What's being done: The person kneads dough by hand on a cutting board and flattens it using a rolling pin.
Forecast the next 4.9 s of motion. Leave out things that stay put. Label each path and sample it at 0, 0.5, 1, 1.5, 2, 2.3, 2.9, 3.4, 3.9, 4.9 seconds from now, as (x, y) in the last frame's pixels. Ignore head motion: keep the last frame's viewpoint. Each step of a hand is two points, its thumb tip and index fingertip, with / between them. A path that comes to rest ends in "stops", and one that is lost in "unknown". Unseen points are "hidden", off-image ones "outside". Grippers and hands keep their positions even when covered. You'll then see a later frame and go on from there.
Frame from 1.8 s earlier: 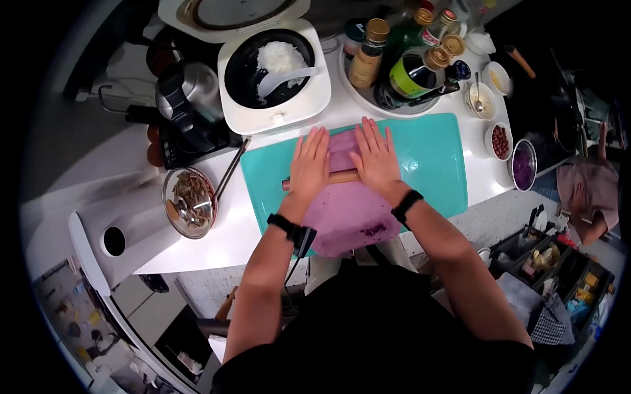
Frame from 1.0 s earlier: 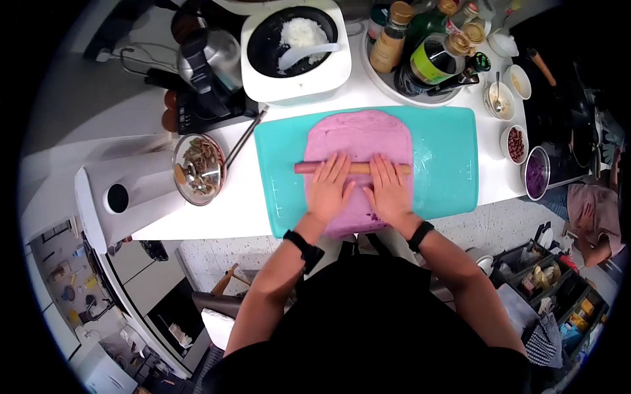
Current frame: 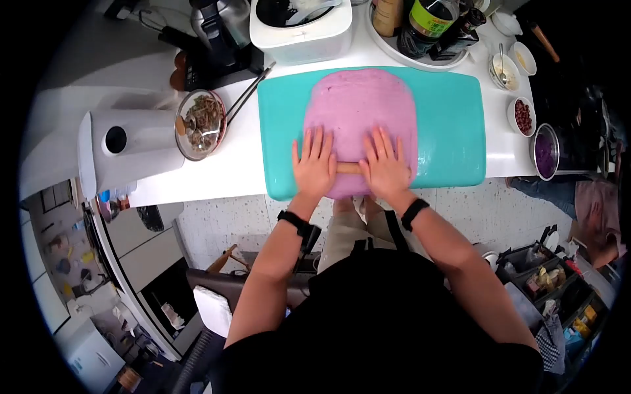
pink-purple dough sheet: (360, 131) (360, 131) (362, 132) (365, 135) (358, 170) (396, 210) (362, 166) (363, 143) (360, 137) (360, 137)
wooden rolling pin: (350, 167) (353, 186) (455, 117) (458, 128) (458, 128) (458, 128) (458, 128) (459, 126) (436, 112) (336, 113)
left hand: (332, 151)/(329, 131) (329, 195)/(334, 179) (325, 104)/(305, 85) (335, 98)/(325, 91) (331, 169)/(323, 164) (343, 214)/(323, 207) (316, 240)/(323, 220) (319, 181)/(309, 166) (299, 168)/(275, 148) (323, 109)/(317, 86)
right hand: (363, 162)/(369, 138) (381, 194)/(379, 180) (463, 155)/(471, 140) (399, 89)/(411, 79) (399, 182)/(407, 175) (469, 234)/(470, 213) (409, 239)/(410, 214) (449, 169)/(458, 159) (444, 145)/(449, 137) (357, 107)/(372, 85)

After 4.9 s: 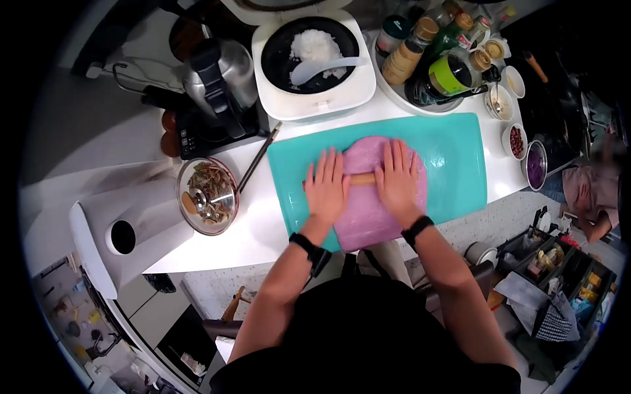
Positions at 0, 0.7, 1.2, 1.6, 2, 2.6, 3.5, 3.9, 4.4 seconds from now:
pink-purple dough sheet: (375, 194) (375, 194) (375, 194) (375, 194) (375, 194) (375, 194) (377, 188) (412, 228) (385, 269)
wooden rolling pin: (360, 179) (365, 198) (365, 220) (375, 166) (370, 141) (379, 180) (460, 169) stops
left hand: (346, 175)/(337, 151) (352, 220)/(339, 194) (348, 221)/(342, 199) (351, 184)/(352, 166) (360, 154)/(347, 128) (362, 179)/(355, 156) (366, 144)/(352, 144) (403, 216)/(403, 207) (375, 275)/(365, 254)
right hand: (377, 168)/(389, 143) (385, 216)/(395, 193) (386, 224)/(391, 204) (401, 178)/(401, 161) (389, 141)/(397, 120) (390, 180)/(398, 155) (476, 199)/(478, 190) (432, 223)/(436, 195) (429, 311)/(425, 303)

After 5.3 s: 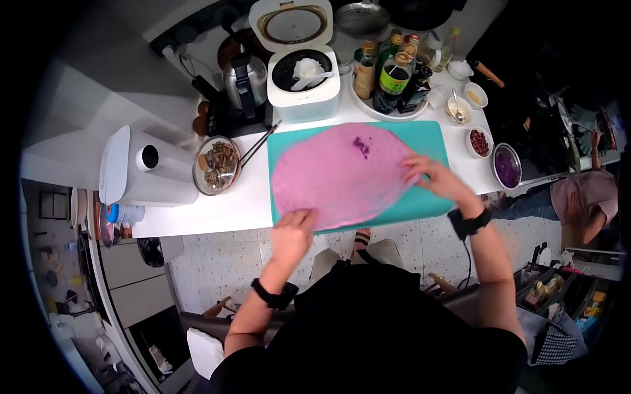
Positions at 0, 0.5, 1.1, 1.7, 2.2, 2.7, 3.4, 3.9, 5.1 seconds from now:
pink-purple dough sheet: (342, 175) (346, 189) (350, 187) (351, 186) stops
wooden rolling pin: (419, 160) (419, 160) (419, 160) (419, 160) (413, 149) (327, 203) (324, 163) (322, 149) (326, 215)
left hand: (308, 228)/(312, 209) (303, 191)/(289, 192) (303, 176)/(298, 174) (308, 165)/(307, 162) (307, 198)/(299, 198) (316, 218)/(306, 199) (315, 158)/(306, 140) (314, 134)/(304, 120) (309, 225)/(311, 211)
right hand: (414, 188)/(403, 179) (388, 173)/(396, 169) (393, 169)/(394, 166) (392, 156)/(394, 150) (420, 167)/(425, 157) (338, 210)/(338, 191) (332, 167)/(338, 146) (330, 143)/(338, 124) (345, 226)/(339, 209)

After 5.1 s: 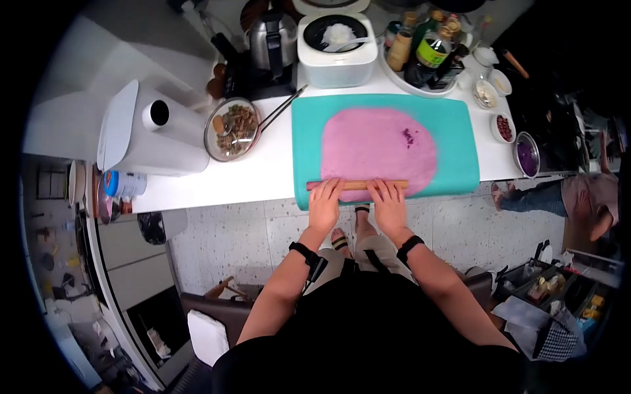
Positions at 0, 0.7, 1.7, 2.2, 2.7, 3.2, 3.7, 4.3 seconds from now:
wooden rolling pin: (357, 185) (428, 151) (430, 110) (428, 136) (431, 170) (425, 156) (355, 146) (400, 142)
left hand: (338, 196)/(341, 180) (405, 155)/(402, 136) (412, 111)/(401, 92) (406, 127)/(398, 109) (411, 192)/(412, 172) (397, 163)/(401, 152) (342, 143)/(351, 127) (403, 138)/(416, 120)
right hand: (377, 198)/(372, 179) (433, 164)/(440, 147) (434, 114)/(439, 105) (429, 132)/(436, 117) (435, 193)/(440, 173) (440, 181)/(440, 166) (359, 187)/(374, 177) (402, 160)/(426, 162)

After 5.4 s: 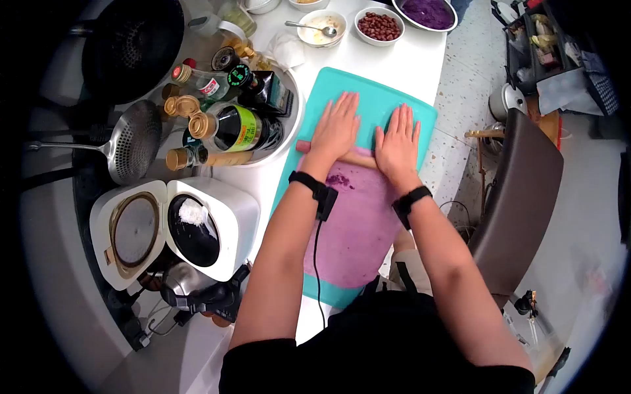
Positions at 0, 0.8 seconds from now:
left hand: (359, 122)/(356, 95) (334, 141)/(322, 110)
right hand: (378, 131)/(399, 109) (381, 157)/(389, 141)

